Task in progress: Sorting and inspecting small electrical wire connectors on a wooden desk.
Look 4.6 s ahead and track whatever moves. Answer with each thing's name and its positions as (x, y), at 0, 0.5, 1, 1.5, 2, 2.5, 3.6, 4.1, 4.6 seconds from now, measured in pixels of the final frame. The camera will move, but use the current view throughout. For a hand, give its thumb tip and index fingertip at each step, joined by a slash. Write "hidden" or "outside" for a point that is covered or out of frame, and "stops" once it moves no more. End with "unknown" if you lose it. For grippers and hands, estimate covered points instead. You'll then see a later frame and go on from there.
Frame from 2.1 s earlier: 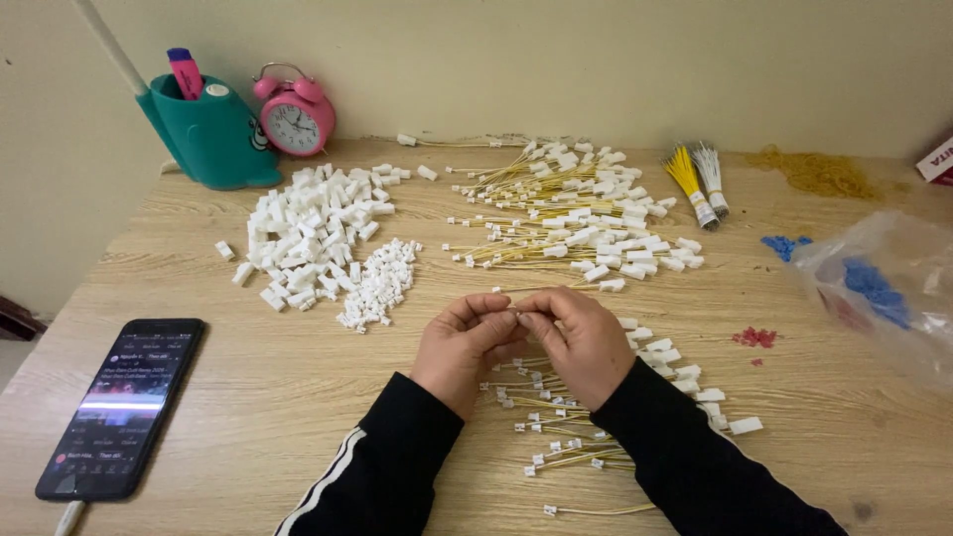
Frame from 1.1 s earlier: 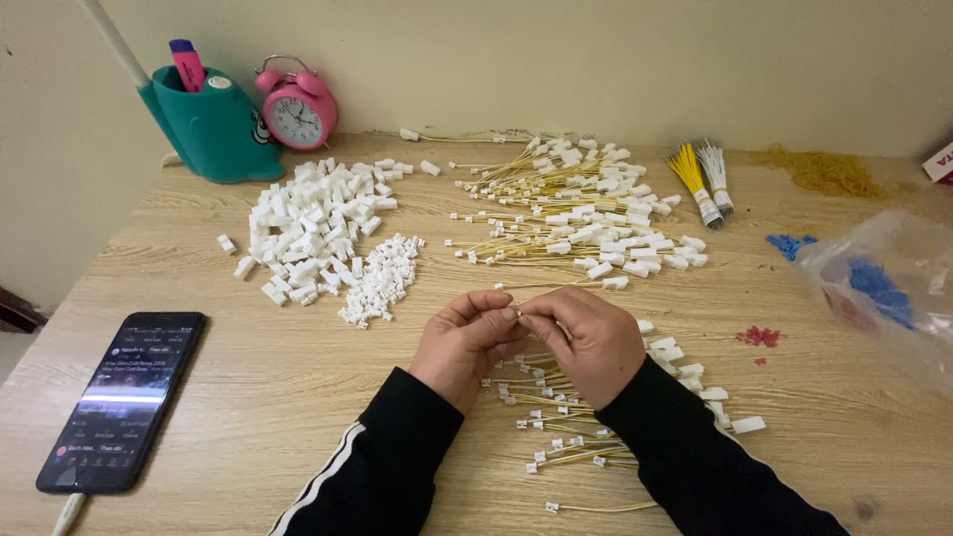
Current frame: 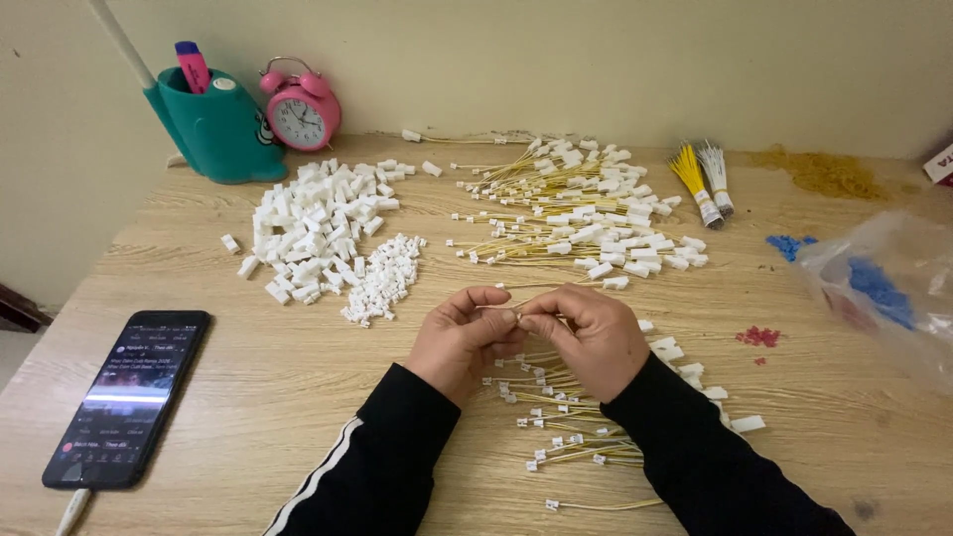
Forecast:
left hand: (515, 319)/(507, 301) (514, 313)/(505, 296) (522, 320)/(512, 301) (525, 320)/(517, 304) (520, 319)/(513, 296) (490, 300)/(491, 281) (495, 308)/(498, 283) (496, 291)/(500, 278) (496, 304)/(498, 293)
right hand: (525, 308)/(522, 314) (530, 317)/(522, 311) (534, 320)/(525, 313) (524, 324)/(520, 318) (532, 319)/(520, 309) (555, 303)/(546, 297) (558, 300)/(569, 297) (548, 279)/(565, 289) (557, 335)/(567, 322)

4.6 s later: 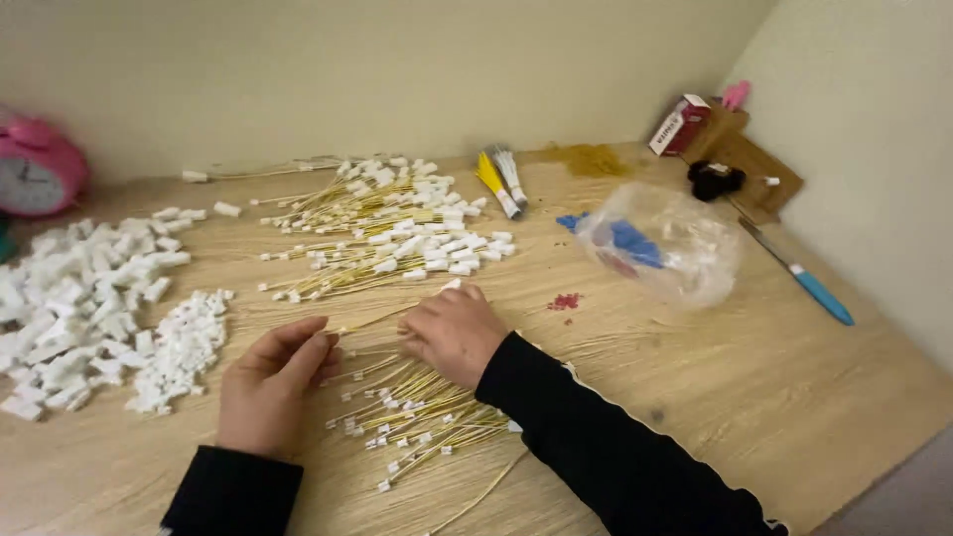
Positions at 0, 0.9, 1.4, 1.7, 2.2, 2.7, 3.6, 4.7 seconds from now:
yellow wire with white connectors: (390, 313) (396, 312) (395, 312) (399, 313) (360, 328) (367, 328) stops
right hand: (399, 351)/(408, 335) (566, 329)/(568, 322) (575, 304)/(583, 319) (514, 315)/(519, 315) (347, 353)/(344, 333) (346, 352)/(349, 335) (340, 348)/(334, 335) (345, 341)/(342, 337)

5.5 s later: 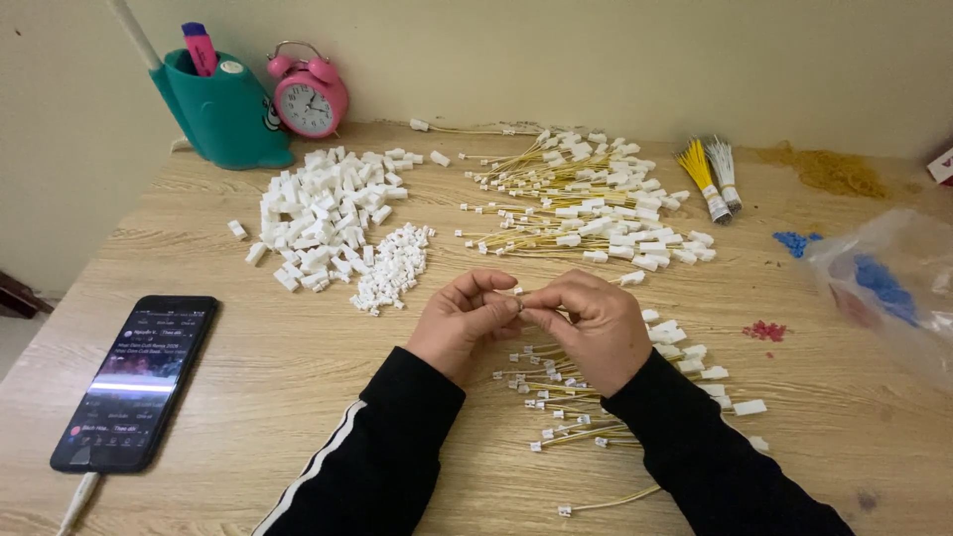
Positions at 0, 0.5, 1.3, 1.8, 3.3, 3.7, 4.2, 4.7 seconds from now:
yellow wire with white connectors: hidden hidden hidden hidden (539, 322) (541, 320) (560, 316) (579, 329)
left hand: (517, 305)/(511, 283) (519, 310)/(512, 288) (517, 305)/(510, 284) (524, 310)/(516, 285) (510, 298)/(515, 289) (500, 305)/(505, 296) (497, 307)/(502, 295) (525, 309)/(525, 299)
right hand: (525, 305)/(520, 298) (526, 306)/(524, 300) (531, 303)/(524, 301) (535, 310)/(527, 304) (549, 307)/(559, 301) (554, 304)/(571, 309) (775, 352)/(778, 358) (776, 349)/(759, 348)

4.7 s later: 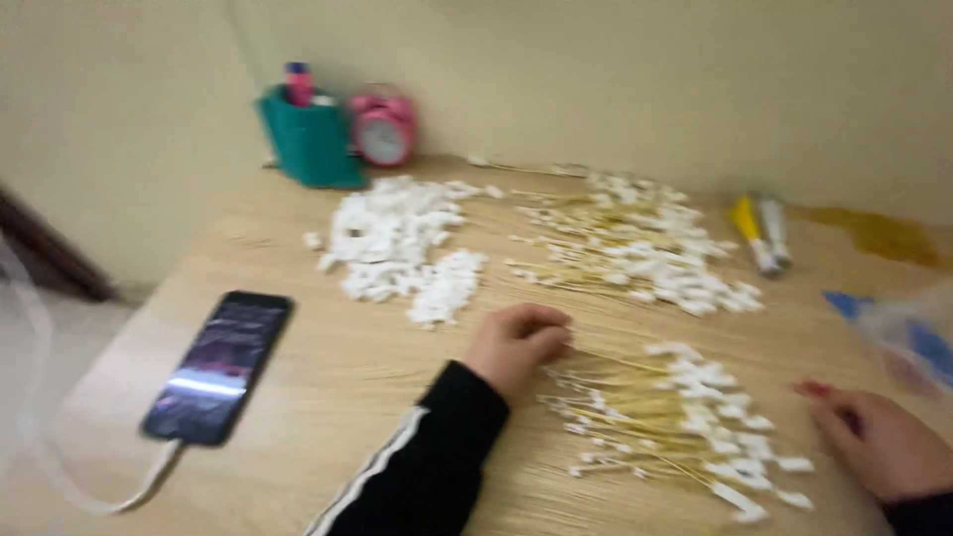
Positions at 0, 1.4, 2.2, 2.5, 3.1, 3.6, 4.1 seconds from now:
yellow wire with white connectors: (618, 360) (596, 335) stops
left hand: (567, 334)/(567, 325) (560, 326)/(559, 307) (564, 325)/(560, 306) (562, 330)/(556, 309) stops
right hand: (814, 409)/(796, 406) (583, 333)/(576, 325) (577, 332)/(565, 315) (576, 330)/(564, 308) (573, 333)/(566, 331) (574, 330)/(564, 324) (567, 333)/(569, 323)

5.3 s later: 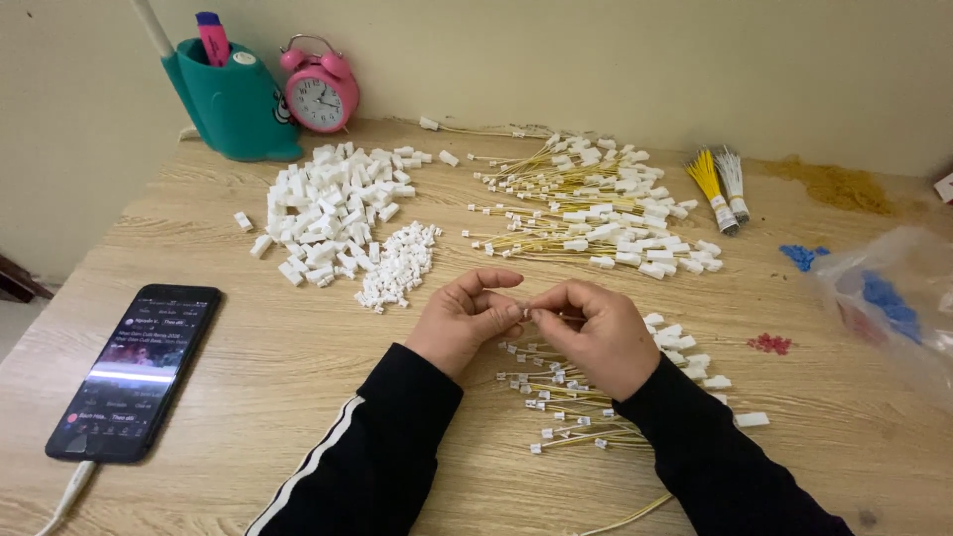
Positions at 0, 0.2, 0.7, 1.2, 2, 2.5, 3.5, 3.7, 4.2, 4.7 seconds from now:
yellow wire with white connectors: (563, 316) (565, 320) (570, 322) (540, 233) hidden hidden hidden hidden hidden hidden
left hand: (523, 312)/(518, 283) (526, 316)/(521, 281) (534, 329)/(530, 290) (524, 314)/(530, 300) (505, 292)/(506, 269) (503, 287)/(512, 278) (502, 303)/(508, 294) stops
right hand: (537, 314)/(528, 306) (537, 318)/(528, 308) (545, 328)/(536, 323) (597, 236)/(587, 233) (640, 295)/(619, 296) (640, 291)/(621, 292) (780, 307)/(774, 301) (815, 339)/(807, 337) (822, 359)/(799, 361) (801, 346)/(792, 351)

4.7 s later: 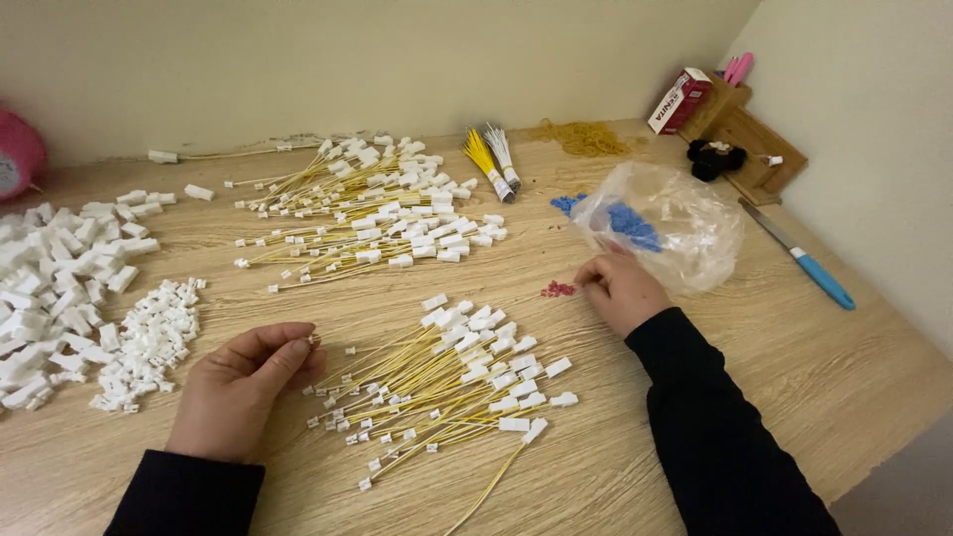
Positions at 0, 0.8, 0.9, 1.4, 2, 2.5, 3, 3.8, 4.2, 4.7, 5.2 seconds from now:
yellow wire with white connectors: (372, 323) (375, 324) (375, 325) (374, 324) (374, 324) (376, 324) (376, 324) (357, 335) (349, 330) (352, 326) (357, 321)
left hand: (300, 347)/(310, 333) (304, 346)/(310, 334) (304, 346)/(310, 334) (304, 347)/(310, 333) (304, 347)/(310, 334) (306, 346)/(311, 334) (306, 347)/(312, 334) (328, 339)/(327, 316) (321, 335)/(316, 310) (324, 336)/(319, 314) (319, 337)/(311, 310)
right hand: (584, 283)/(579, 290) (577, 277)/(577, 288) (575, 276)/(577, 286) (576, 284)/(573, 281) (583, 272)/(581, 266) (585, 270)/(578, 264) (597, 263)/(584, 259) (336, 339)/(334, 320) (327, 327)/(318, 316) stops

